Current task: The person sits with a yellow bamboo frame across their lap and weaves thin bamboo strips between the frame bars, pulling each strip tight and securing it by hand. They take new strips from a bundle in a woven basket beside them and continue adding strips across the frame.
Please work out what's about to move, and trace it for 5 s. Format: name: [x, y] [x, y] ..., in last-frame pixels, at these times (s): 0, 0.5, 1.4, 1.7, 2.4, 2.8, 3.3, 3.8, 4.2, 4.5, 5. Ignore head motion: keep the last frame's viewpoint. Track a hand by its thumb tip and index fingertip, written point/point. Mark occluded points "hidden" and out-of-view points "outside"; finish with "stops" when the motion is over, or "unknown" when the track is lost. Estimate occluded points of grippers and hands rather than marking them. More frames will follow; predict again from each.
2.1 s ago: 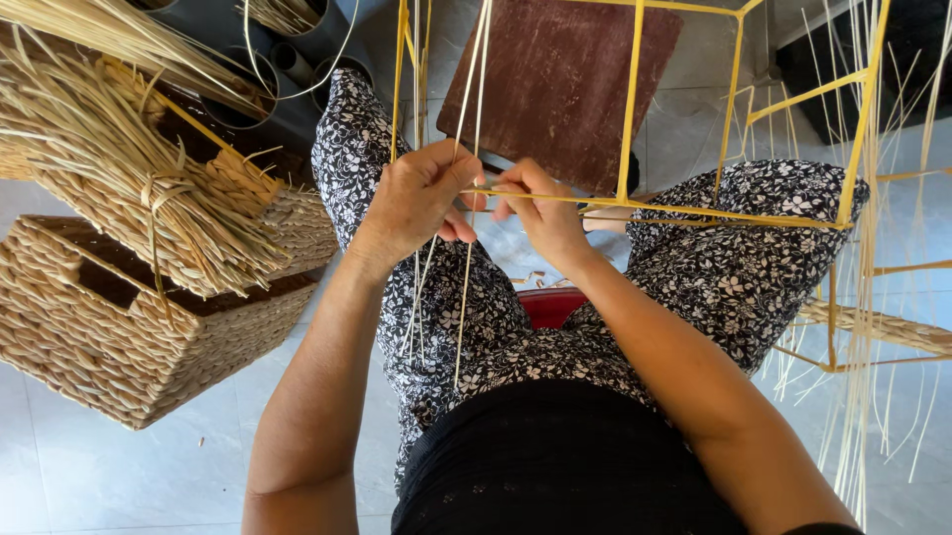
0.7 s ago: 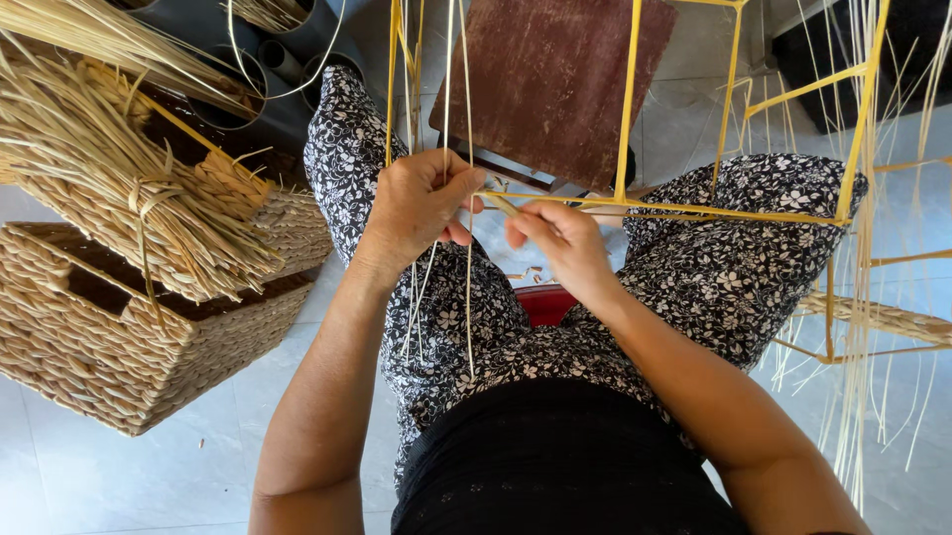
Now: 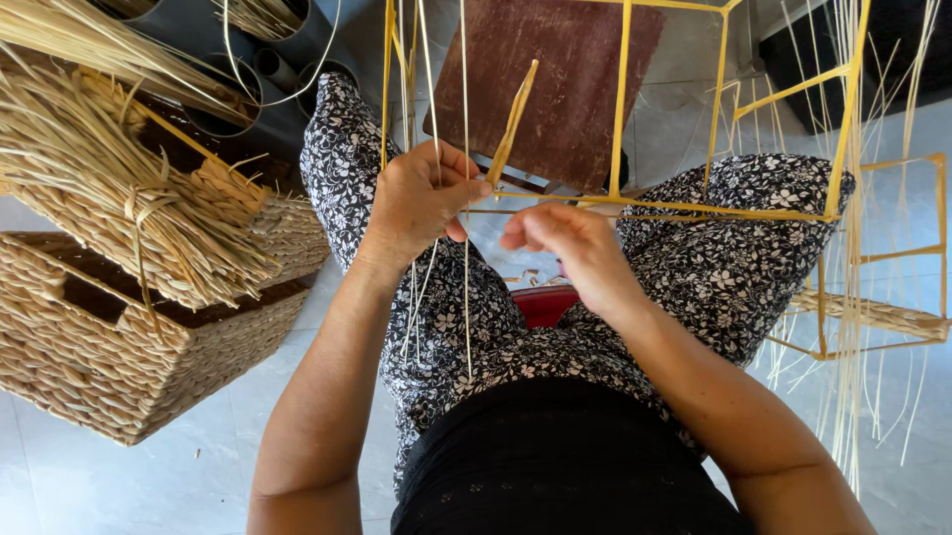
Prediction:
yellow rectangular frame: [622, 82] [629, 81] [636, 71] [645, 60] [661, 42] stops
short flat tan straw strip: [513, 123] [497, 184] [541, 173] [536, 131] stops
thin white bamboo strip: [466, 119] [471, 112] [477, 99] [492, 79] [505, 57] [507, 42] [505, 43] [511, 40] [512, 39] [509, 38] [519, 26]
left hand: [486, 186]/[469, 181] [484, 177]/[474, 185] [501, 179]/[498, 179] [519, 177]/[515, 185] [522, 181]/[518, 189] [522, 183]/[515, 189] [521, 181]/[517, 187] [522, 183]/[519, 188] [524, 182]/[521, 188] [522, 181]/[517, 186] [522, 176]/[517, 180]
right hand: [535, 214]/[511, 221] [505, 196]/[499, 184] [546, 149]/[513, 168] [694, 183]/[660, 181] [914, 303]/[913, 304] [939, 297]/[947, 296] [912, 294]/[912, 296] [927, 295]/[923, 297] [947, 295]/[944, 290] outside outside

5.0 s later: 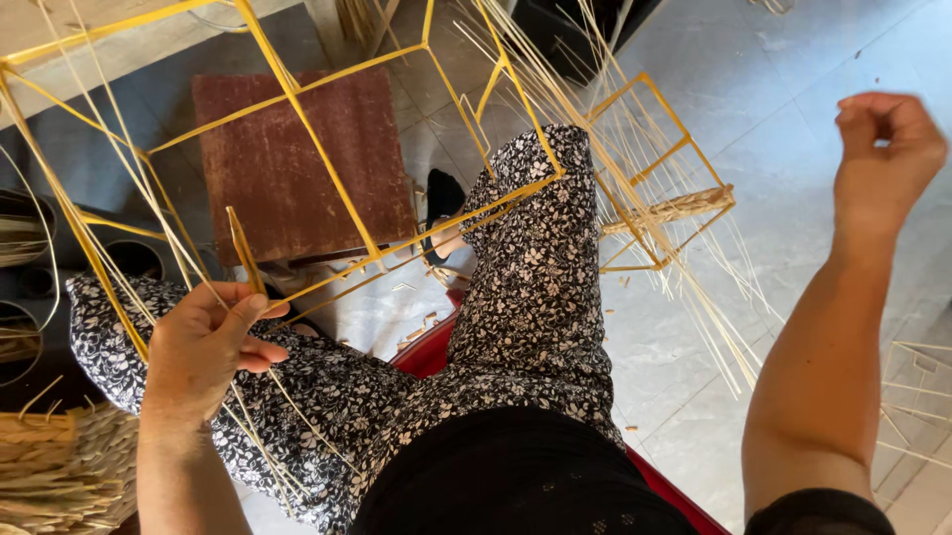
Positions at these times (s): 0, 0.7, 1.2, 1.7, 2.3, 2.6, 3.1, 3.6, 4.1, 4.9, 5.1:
yellow rectangular frame: [309, 126] [303, 153] [288, 177] [288, 188] [290, 209] [291, 219] [292, 203] [292, 194] [286, 188] [281, 185] [281, 183]
short flat tan straw strip: [244, 250] [235, 256] [206, 264] [204, 265] [204, 273] [205, 280] [211, 278] [216, 293] [259, 309] [236, 277] [241, 289]
thin white bamboo strip: [156, 186] [168, 243] [160, 265] [168, 276] [181, 288] [183, 297] [179, 288] [172, 278] [167, 272] [160, 264] [172, 252]
thin white bamboo strip: [803, 122] [636, 190] [417, 208] [228, 224] [235, 257] [228, 270] [213, 263] [211, 259] [192, 255] [186, 247] [186, 246]
left hand: [252, 297]/[259, 299] [246, 303]/[251, 300] [229, 307]/[233, 310] [226, 309]/[228, 309] [227, 313]/[223, 310] [226, 315]/[220, 313] [226, 315]/[218, 310] [222, 315]/[231, 295] [223, 313]/[238, 311] [239, 306]/[232, 312] [239, 306]/[238, 319]
right hand: [850, 115]/[850, 114] [667, 50]/[662, 50] unknown

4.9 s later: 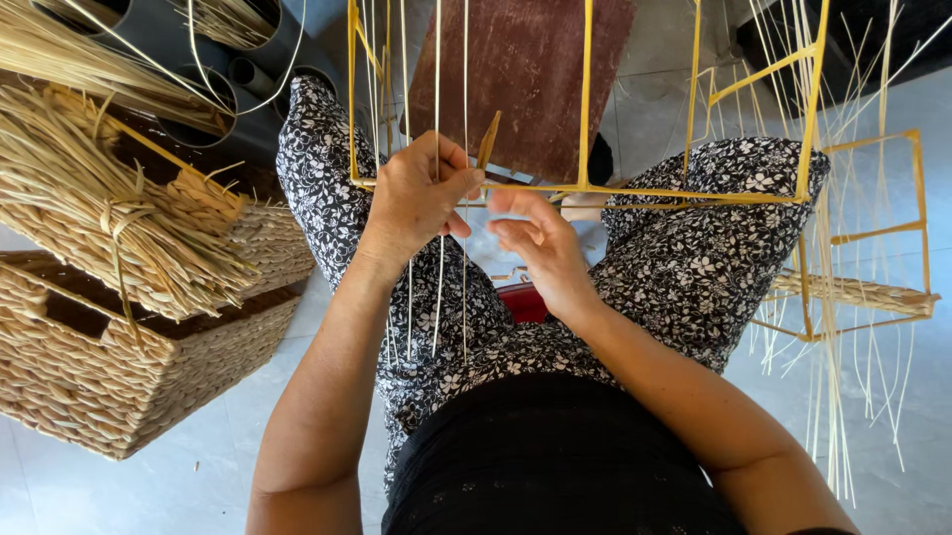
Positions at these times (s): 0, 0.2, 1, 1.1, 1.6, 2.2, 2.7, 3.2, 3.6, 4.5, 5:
yellow rectangular frame: [586, 71] [588, 69] [591, 66] [592, 66] [592, 62] [619, 22] [623, 10] [619, 25] [621, 15] [585, 62] [588, 63]
short flat tan straw strip: [488, 143] [487, 156] [505, 168] [508, 165] [511, 157] [526, 153] [524, 155] [527, 152] [525, 153] [499, 147] [505, 146]
thin white bamboo strip: [437, 97] [454, 91] [448, 92] [449, 92] [446, 86] [479, 39] [480, 17] [484, 33] [476, 42] [426, 94] [436, 94]
thin white bamboo strip: [466, 92] [468, 91] [474, 89] [474, 89] [483, 83] [514, 38] [511, 25] [512, 26] [509, 41] [488, 86] [493, 85]
thin white bamboo strip: hidden hidden hidden hidden hidden hidden [906, 90] outside outside [730, 36] [608, 55]
left hand: [478, 171]/[465, 174] [478, 170]/[468, 182] [461, 179]/[457, 138] [479, 181]/[477, 139] [494, 173]/[491, 185] [510, 170]/[506, 182] [509, 171]/[505, 183] [512, 169]/[509, 179] [507, 172]/[509, 178] [488, 174]/[487, 171] [490, 168]/[488, 174]
right hand: [503, 218]/[495, 195] [492, 210]/[504, 157] [535, 165]/[513, 171] [535, 164]/[513, 170] [554, 210]/[530, 221] [896, 223]/[889, 211] [882, 118]/[888, 110] outside outside outside outside

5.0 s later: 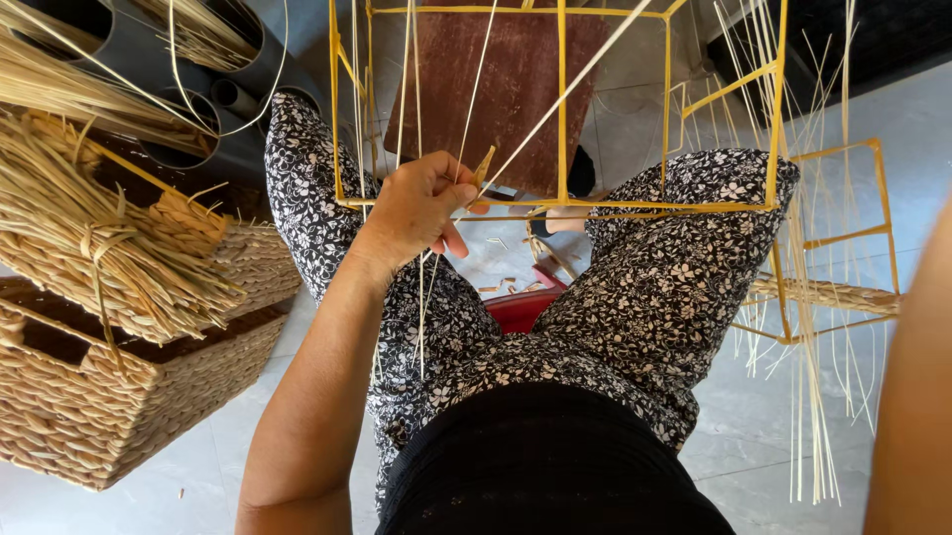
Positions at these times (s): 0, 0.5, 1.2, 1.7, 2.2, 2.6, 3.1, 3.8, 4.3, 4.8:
yellow rectangular frame: [562, 85] [562, 99] [563, 96] [565, 93] [565, 93] [563, 88] [563, 87] [561, 88] [568, 71] [562, 64]
short flat tan straw strip: [485, 165] [485, 171] [479, 171] [479, 174] [478, 171] [474, 177] [480, 199] [481, 208] [494, 189] [477, 199]
thin white bamboo strip: [580, 77] [508, 113] [482, 124] [479, 118] [488, 122] [480, 112] [484, 110] [462, 107] [449, 95] [448, 94]
left hand: [472, 186]/[470, 192] [472, 189]/[470, 188] [467, 190]/[465, 189] [468, 191]/[467, 190] [467, 191]/[467, 188] [464, 190]/[459, 177] [469, 188]/[483, 190] [484, 219]/[473, 201] [485, 202]/[474, 200] [471, 191]/[472, 195]
right hand: [676, 7]/[666, 25] [509, 98]/[503, 109] [492, 127]/[490, 127] [485, 126]/[481, 129] [484, 131]/[483, 139] [498, 231]/[493, 230] [478, 202]/[477, 175] [500, 212]/[491, 228] [502, 202]/[511, 174] [486, 190]/[496, 194]

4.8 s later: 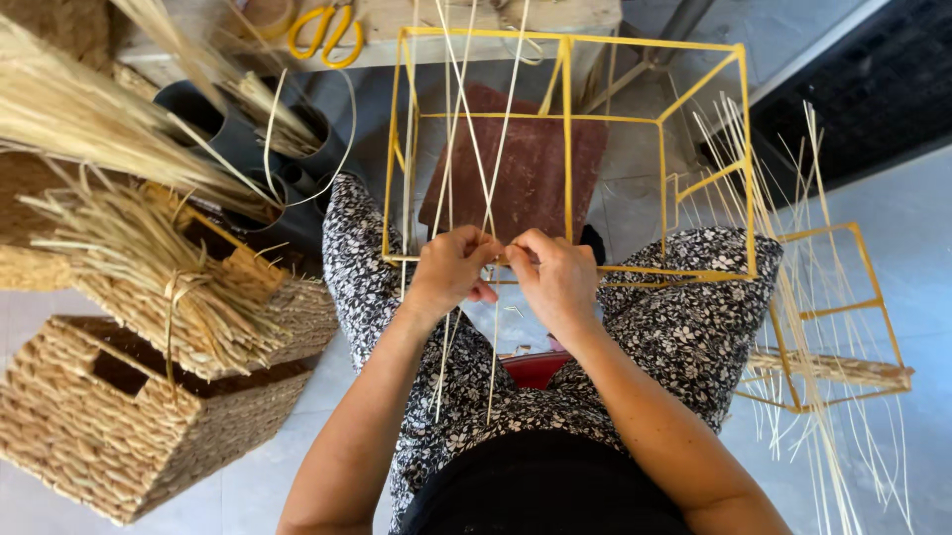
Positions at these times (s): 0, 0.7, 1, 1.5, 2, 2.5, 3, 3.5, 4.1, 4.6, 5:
yellow rectangular frame: [568, 156] [539, 166] [538, 158] [540, 160] [535, 164] [544, 161] [556, 165] stops
thin white bamboo strip: [449, 186] [402, 184] [394, 177] [396, 177] [393, 180] [398, 175] [444, 175] [458, 182] stops
thin white bamboo strip: [495, 175] [440, 192] [440, 182] [442, 184] [438, 187] [443, 186] [451, 178] [474, 182] [487, 181] stops
thin white bamboo strip: [482, 175] [485, 204] [486, 195] [489, 195] [483, 198] [490, 196] [499, 182] [506, 181] [491, 184] stops
tied bundle of dried straw: [161, 275] [161, 275] [161, 275] [137, 275] [125, 295] [141, 297] stops
long flat pale straw strip: hidden hidden hidden hidden hidden [212, 237] [512, 170] [456, 184] [639, 245] [625, 263] [623, 270]
left hand: [497, 247]/[497, 252] [328, 257]/[317, 239] [202, 278]/[102, 305] [197, 314]/[175, 318] [160, 306]/[117, 309] [222, 270]/[225, 285] [497, 229]/[497, 225] [501, 243]/[497, 235] [503, 260]/[499, 251] [491, 265]/[502, 248] [502, 258]/[500, 252]
right hand: [509, 248]/[517, 251] [496, 250]/[505, 251] [497, 250]/[506, 249] [500, 250]/[506, 244] [497, 253]/[503, 245] [503, 253]/[499, 246] [513, 274]/[512, 252] [519, 247]/[517, 242] [624, 241]/[610, 234] [587, 257]/[573, 249] [552, 290]/[544, 280]

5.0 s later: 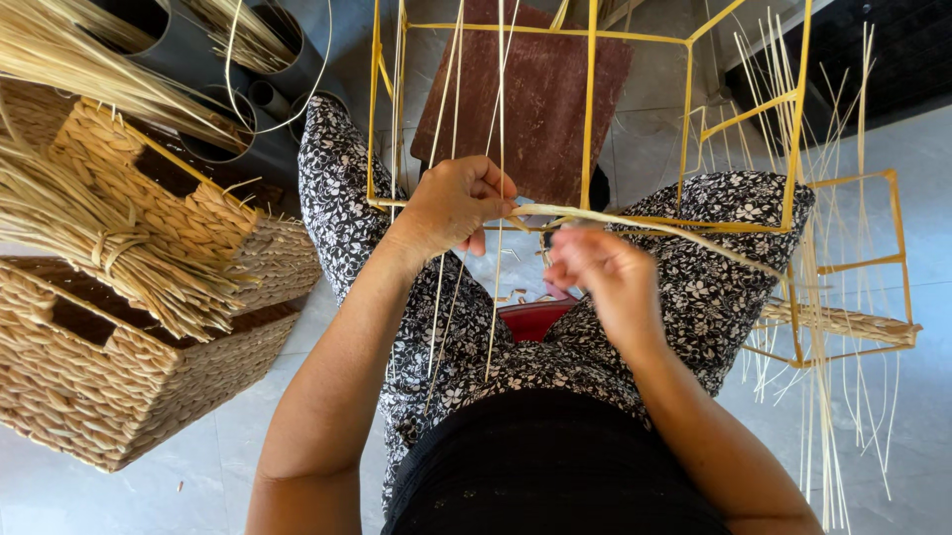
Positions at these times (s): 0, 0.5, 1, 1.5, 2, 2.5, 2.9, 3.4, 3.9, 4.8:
yellow rectangular frame: [591, 92] [593, 92] [598, 90] [599, 91] [600, 91] [601, 93] [602, 92] [627, 71] [640, 66] [637, 70]
thin white bamboo strip: [455, 111] [458, 113] [461, 107] [462, 104] [463, 106] [466, 106] [465, 103] [498, 81] [516, 75] [510, 78]
thin white bamboo strip: [495, 111] [500, 113] [497, 108] [504, 104] [503, 106] [506, 110] [505, 107] [530, 78] [550, 65] [546, 70]
thin white bamboo strip: [501, 111] [506, 113] [509, 109] [501, 107] [512, 109] [517, 110] [521, 109] [527, 113] stops
long flat pale straw strip: [654, 226] [667, 214] [683, 191] [570, 65] [531, 80] [537, 230] [589, 167] [623, 51] [638, 35] [632, 38]
left hand: [510, 207]/[507, 200] [510, 209]/[508, 205] [520, 197]/[513, 197] [527, 198]/[511, 190] [526, 196]/[512, 198] [523, 183]/[520, 201] [529, 197]/[528, 202] [548, 195]/[546, 199] stops
right hand: [567, 247]/[558, 234] [524, 196]/[534, 193] [557, 208]/[552, 199] [547, 163]/[553, 153] [527, 219]/[531, 169] [545, 239]/[534, 252] [594, 132]/[558, 140] [886, 257]/[878, 248] [889, 305]/[894, 307] [858, 294]/[855, 294]

